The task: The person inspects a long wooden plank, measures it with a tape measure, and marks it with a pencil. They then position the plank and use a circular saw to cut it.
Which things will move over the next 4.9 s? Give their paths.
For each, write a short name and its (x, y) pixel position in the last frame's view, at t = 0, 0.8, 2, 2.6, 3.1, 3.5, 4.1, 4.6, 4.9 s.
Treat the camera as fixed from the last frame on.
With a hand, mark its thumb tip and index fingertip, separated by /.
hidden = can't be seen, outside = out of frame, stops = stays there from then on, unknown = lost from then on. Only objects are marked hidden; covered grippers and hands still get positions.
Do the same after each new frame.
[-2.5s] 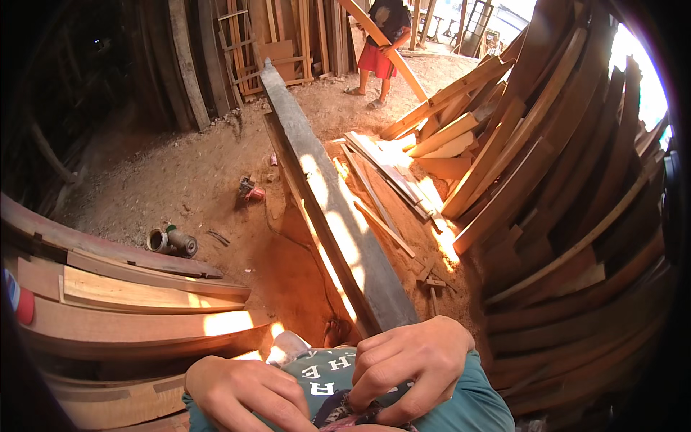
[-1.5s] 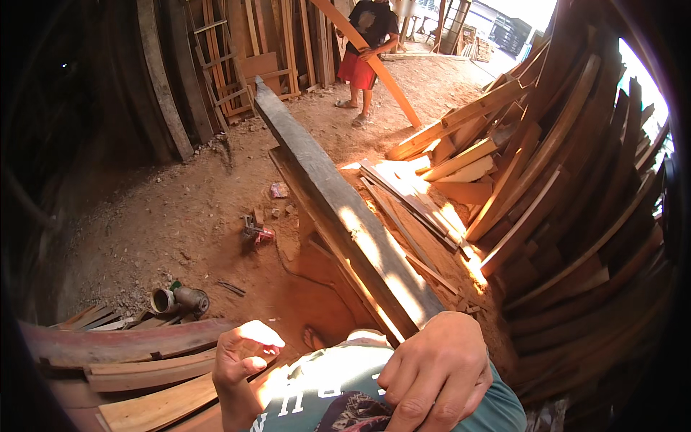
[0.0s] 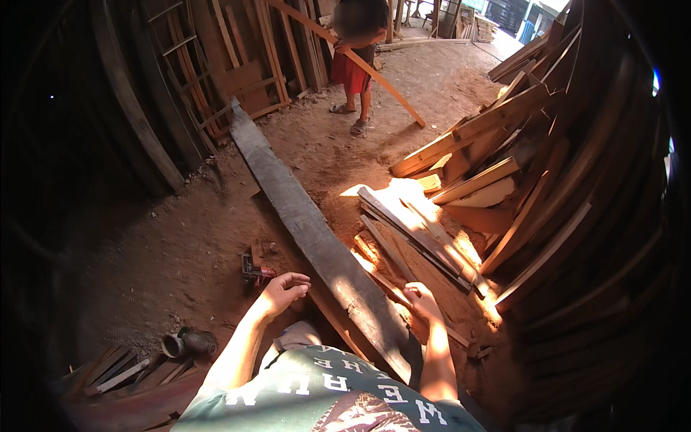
long dark gray wooden plank: (322, 248) (322, 248) (320, 249) (316, 251) (315, 253) (313, 249) (313, 254) (317, 262) (309, 246)
left hand: (307, 287)/(308, 280) (316, 287)/(318, 285) (326, 266)/(321, 272) (319, 262)/(316, 271) (314, 261)/(311, 271) (308, 262)/(310, 275) (297, 268)/(305, 287) (297, 267)/(307, 278) (285, 227)/(294, 240)
right hand: (403, 291)/(406, 286) (396, 302)/(399, 311) (398, 307)/(402, 315) (396, 314)/(401, 319) (387, 323)/(403, 327) (376, 344)/(402, 328) (371, 350)/(395, 327) (362, 347)/(384, 331) (354, 330)/(372, 313)

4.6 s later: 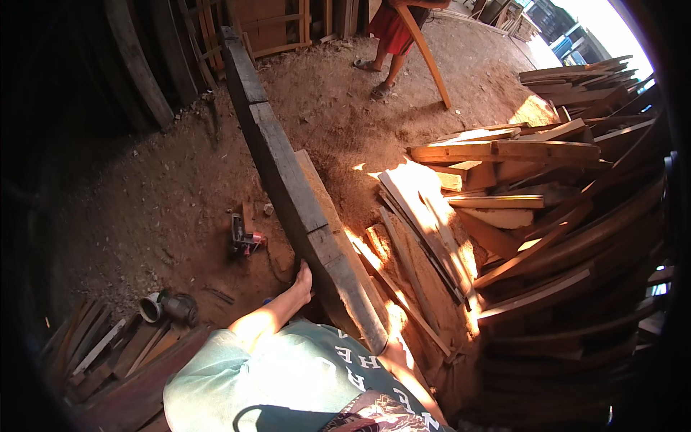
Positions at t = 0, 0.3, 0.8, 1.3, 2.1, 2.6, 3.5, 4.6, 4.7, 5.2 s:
long dark gray wooden plank: (322, 248) (316, 230) (314, 252) (386, 355) (386, 355) (386, 355) (380, 361) (399, 359) (398, 359) (397, 365)
left hand: (304, 259)/(310, 267) (299, 215)/(303, 225) (283, 235)/(285, 246) (302, 312)/(290, 308) (350, 366)/(340, 362) (360, 389)/(352, 395) outside outside outside outside
right hand: (368, 360)/(389, 344) (361, 342)/(380, 326) (353, 331)/(377, 309) (362, 415)/(387, 416) outside outside outside outside stops

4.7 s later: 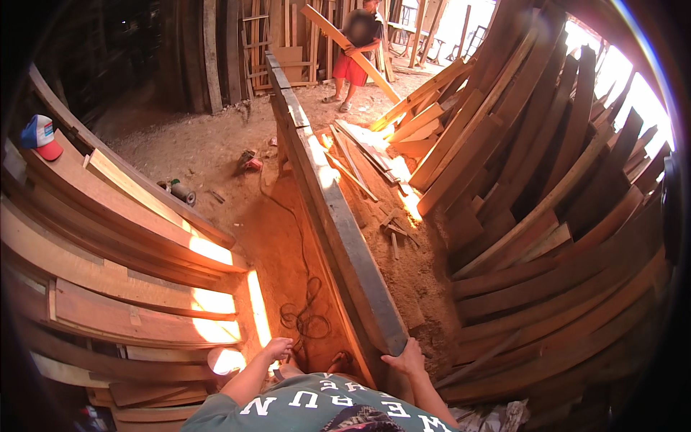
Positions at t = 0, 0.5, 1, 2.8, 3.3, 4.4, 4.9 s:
long dark gray wooden plank: (328, 194) (328, 204) (330, 192) (304, 197) stops
left hand: (291, 338)/(292, 341) (347, 350)/(343, 354) (352, 337)/(354, 346) (306, 343)/(302, 344) (317, 346)/(312, 349) (314, 356)/(311, 350) (311, 357)/(308, 351)
right hand: (384, 358)/(410, 341) (382, 357)/(407, 339) (385, 356)/(410, 340) (324, 369)/(322, 359) (337, 355)/(335, 356) (333, 350)/(332, 352) (331, 347)/(332, 349)

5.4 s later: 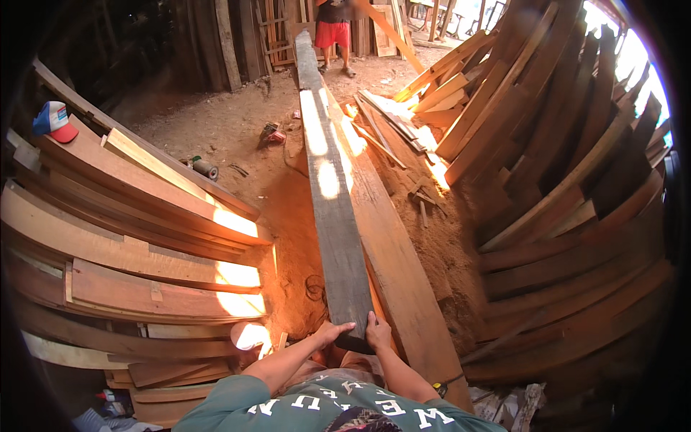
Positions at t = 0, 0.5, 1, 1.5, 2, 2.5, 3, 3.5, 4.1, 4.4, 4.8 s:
long dark gray wooden plank: (326, 167) (327, 167) (333, 170) (346, 199) (342, 183) (328, 183) (330, 185) (310, 167) (315, 164) (330, 156) (350, 157)
left hand: (352, 324)/(345, 321) (347, 327)/(329, 324) (366, 339)/(337, 318) (370, 342)/(345, 315) (369, 341)/(346, 316) (346, 326)/(333, 318) (349, 328)/(342, 318) (316, 330)/(310, 322) (320, 319)/(314, 316) (366, 308)/(362, 310) (390, 296)/(396, 307)
right hand: (372, 312)/(370, 318) (363, 311)/(360, 321) (377, 308)/(359, 318) (383, 307)/(370, 316) (383, 306)/(370, 316) (364, 314)/(360, 320) (364, 317)/(366, 319) (325, 332)/(334, 329) (336, 333)/(341, 331) (385, 320)/(385, 317) (410, 311)/(429, 299)

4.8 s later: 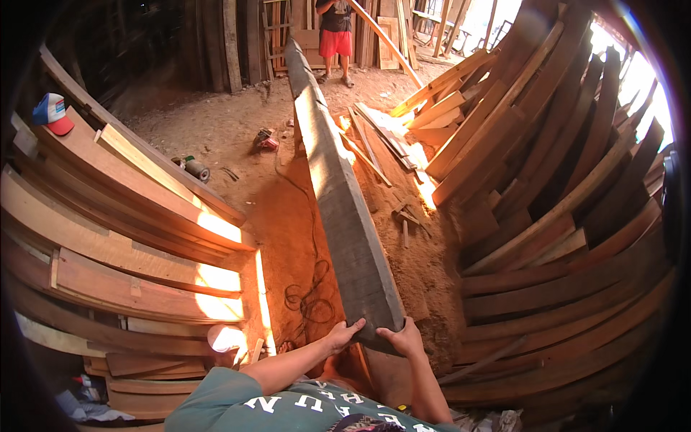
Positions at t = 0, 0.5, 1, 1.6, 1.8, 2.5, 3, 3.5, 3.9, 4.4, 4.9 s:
long dark gray wooden plank: (329, 173) (333, 173) (330, 171) (329, 190) (330, 187) (323, 171) (311, 160) (313, 150) (321, 145) (324, 143) (317, 136)
left hand: (360, 315)/(368, 325) (375, 301)/(389, 310) (383, 264)/(366, 236) (369, 278)/(378, 237) (361, 275)/(380, 240) (322, 188)/(329, 181) (308, 144)/(324, 125) (317, 140)/(330, 132) (321, 106)/(323, 101) (341, 117)/(337, 116) (334, 118)/(334, 115)
right hand: (378, 332)/(400, 321) (390, 330)/(415, 314) (393, 330)/(414, 312) (396, 332)/(419, 312) (382, 263)/(410, 246) (347, 220)/(370, 202) (339, 215)/(366, 197) (318, 148)/(338, 140) (331, 149)/(350, 147) (349, 150)/(358, 159) (341, 147)/(349, 155)

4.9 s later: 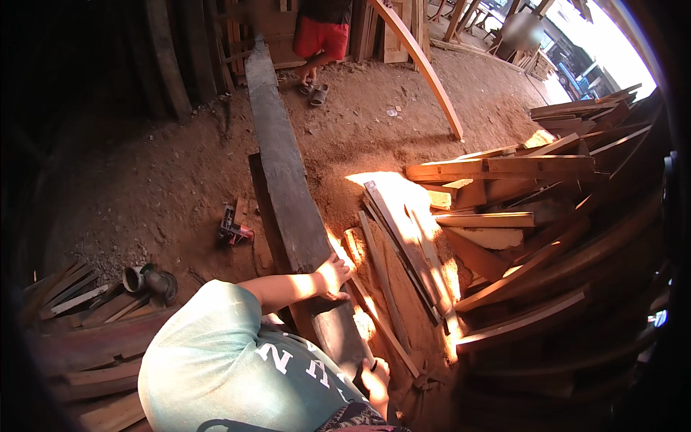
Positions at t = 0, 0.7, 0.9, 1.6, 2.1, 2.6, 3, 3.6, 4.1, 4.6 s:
long dark gray wooden plank: (311, 254) (330, 204) (318, 171) (318, 171) (318, 171) (318, 171) (318, 171) (318, 171) (278, 152) (271, 143)
left hand: (347, 297)/(343, 276) (231, 279)/(229, 265) (163, 284)/(160, 277) (143, 258)/(142, 259) (137, 159)/(136, 162) (171, 99)/(171, 101) (221, 50)/(223, 52) (254, 48)/(274, 42) (262, 51)/(272, 57) (274, 66)/(267, 70)
right hand: (363, 361)/(372, 360) (340, 289)/(359, 275) (285, 229)/(303, 212) (276, 218)/(301, 210) (240, 179)/(261, 177) (216, 168)/(224, 174) (215, 131)/(218, 139) (233, 103)/(235, 113) (238, 77)/(242, 91) (248, 76)/(250, 85)

